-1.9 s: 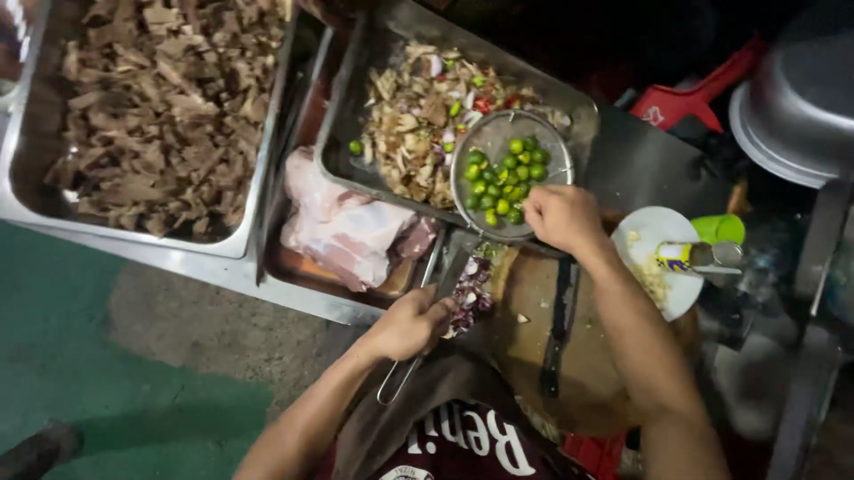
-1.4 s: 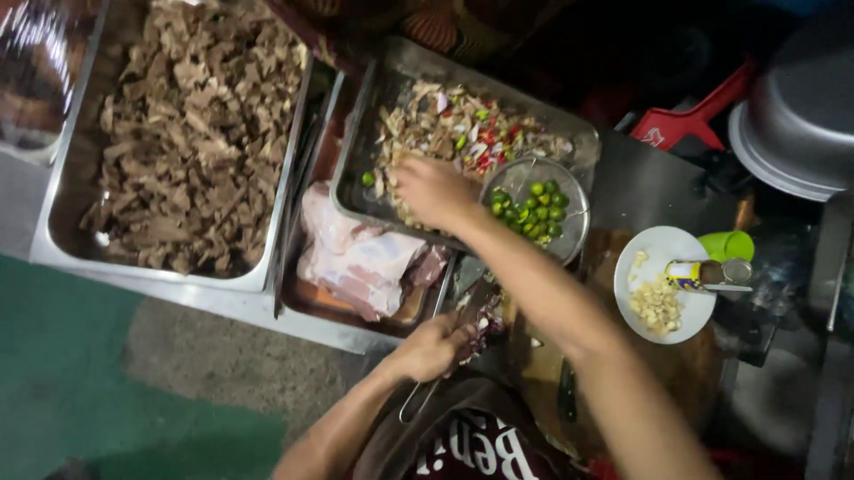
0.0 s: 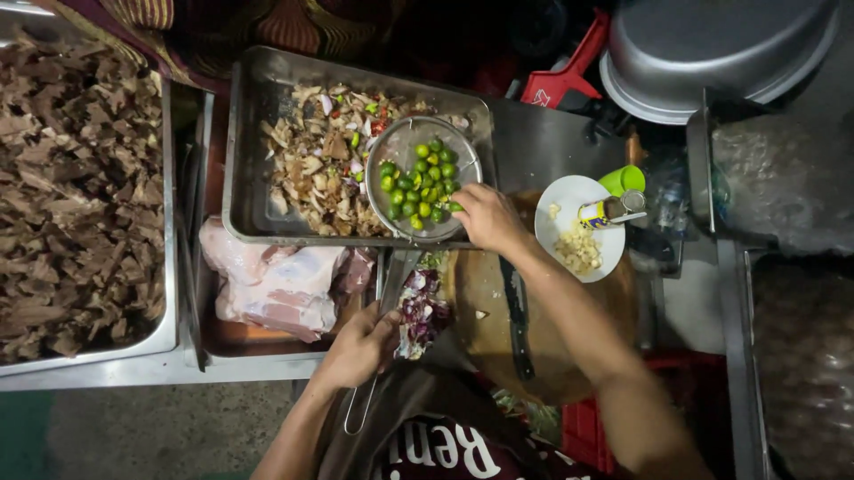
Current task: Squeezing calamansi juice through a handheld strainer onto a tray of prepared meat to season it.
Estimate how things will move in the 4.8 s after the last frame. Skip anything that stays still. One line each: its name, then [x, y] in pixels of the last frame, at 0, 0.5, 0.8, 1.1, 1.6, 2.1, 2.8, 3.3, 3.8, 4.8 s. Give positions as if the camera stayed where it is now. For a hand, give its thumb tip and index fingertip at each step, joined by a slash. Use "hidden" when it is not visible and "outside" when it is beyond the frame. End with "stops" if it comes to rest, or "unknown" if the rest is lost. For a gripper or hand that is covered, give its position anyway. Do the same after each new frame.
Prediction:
metal mesh strainer with long handle: [423, 180] [425, 187] [429, 190] [429, 191] [428, 191] [435, 197] [431, 194] [433, 194] [436, 197] [440, 204]
pile of cut green calamansi: [420, 185] [422, 193] [423, 196] [424, 196] [425, 195] [431, 202] [426, 201] [429, 202] [431, 203] [432, 210]
left hand: [397, 314]/[404, 331] [398, 318]/[406, 342] [400, 322]/[405, 348] [403, 326]/[406, 349] [399, 324]/[407, 342] [404, 327]/[409, 349] [404, 328]/[410, 347] [404, 328]/[409, 346] [404, 330]/[408, 336] [406, 335]/[412, 350]
right hand: [451, 210]/[450, 200] [444, 217]/[457, 211] [442, 218]/[462, 218] [443, 215]/[464, 219] [465, 188]/[468, 192] [452, 216]/[457, 203] [448, 215]/[462, 212] [451, 211]/[464, 212] [456, 204]/[470, 211] [453, 203]/[465, 199]

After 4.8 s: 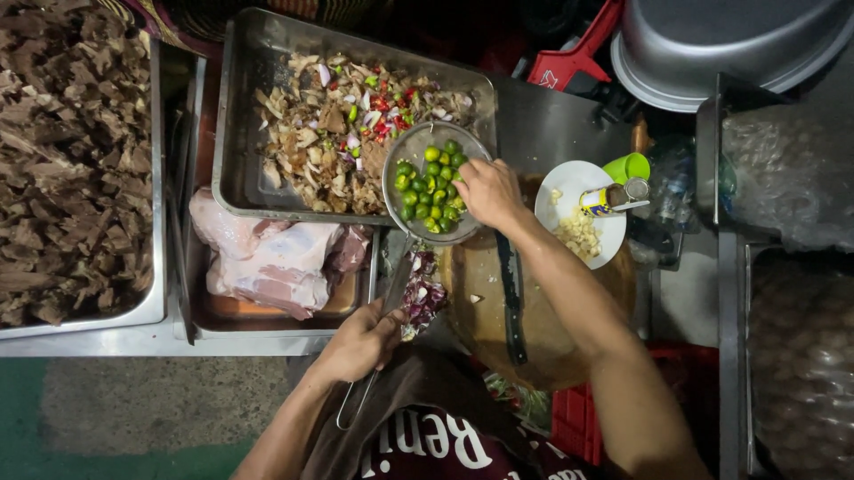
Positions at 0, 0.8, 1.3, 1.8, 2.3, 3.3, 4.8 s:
right hand: [454, 184]/[466, 180] [457, 178]/[471, 182] [433, 164]/[432, 163] [427, 183]/[425, 168] [427, 183]/[431, 173] [436, 165]/[437, 155] [442, 156]/[453, 165]

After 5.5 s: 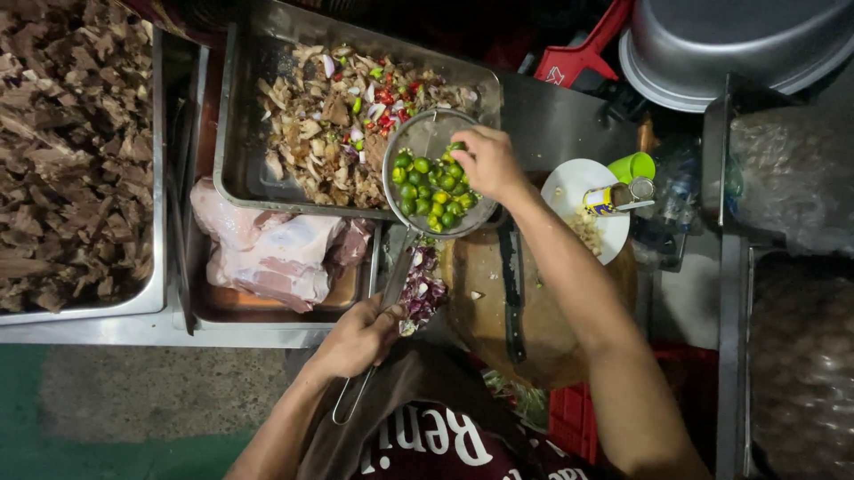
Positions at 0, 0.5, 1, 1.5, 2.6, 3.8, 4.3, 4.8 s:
right hand: [452, 150]/[450, 141] [438, 151]/[444, 135] [451, 191]/[449, 174] [444, 181]/[451, 172] [456, 193]/[451, 170] [439, 194]/[453, 188] [438, 192]/[451, 193] [475, 159]/[474, 160]

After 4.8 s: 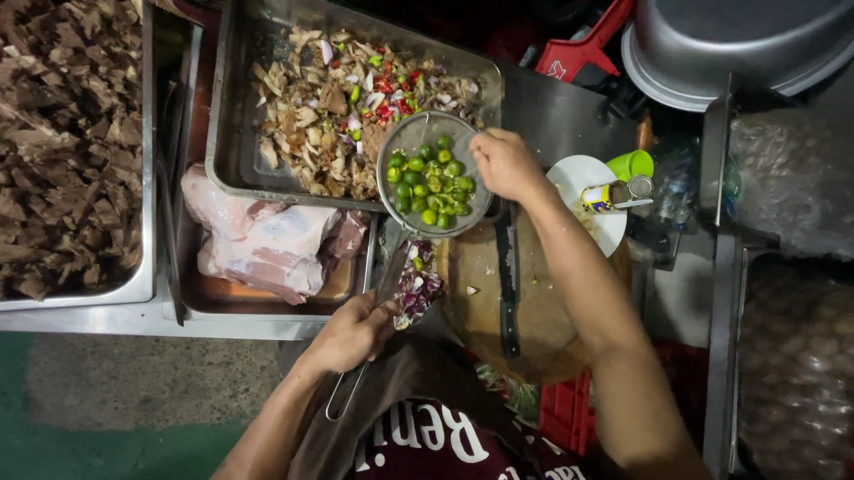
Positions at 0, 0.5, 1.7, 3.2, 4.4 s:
right hand: [475, 153]/[474, 153] [450, 177]/[464, 170] [448, 174]/[458, 163] [448, 172]/[444, 157] [448, 171]/[464, 170]

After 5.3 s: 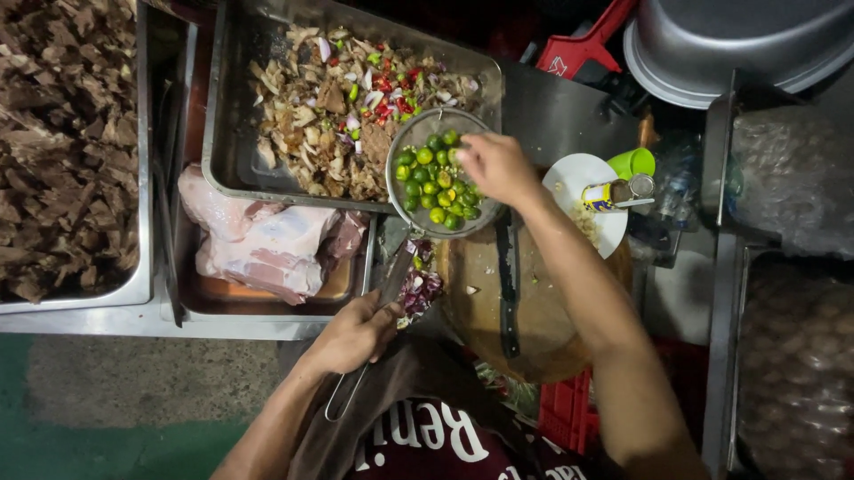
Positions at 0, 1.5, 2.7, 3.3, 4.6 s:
pile of cut green calamansi: [436, 180] [433, 187] [436, 187] [437, 198] [434, 187]
right hand: [465, 154]/[465, 151] [455, 173]/[463, 171] [458, 161]/[474, 166] [459, 173]/[475, 172] [470, 181]/[465, 169]

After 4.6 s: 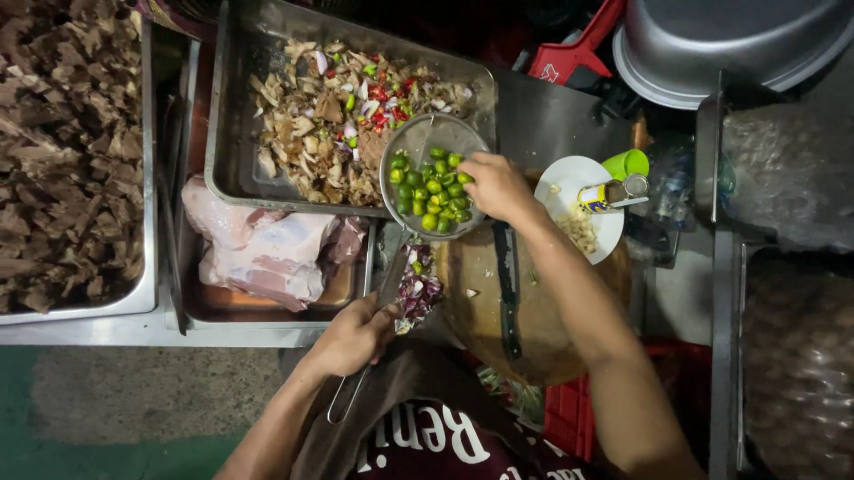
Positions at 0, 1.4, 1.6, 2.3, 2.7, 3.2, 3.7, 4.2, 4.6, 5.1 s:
right hand: [465, 185]/[460, 173] [453, 195]/[456, 180] [453, 193]/[459, 184] [453, 183]/[467, 189] [465, 215]/[471, 210] [452, 209]/[460, 204] [446, 223]/[453, 221] [438, 230]/[445, 217] [454, 223]/[447, 208] [445, 209]/[453, 207]

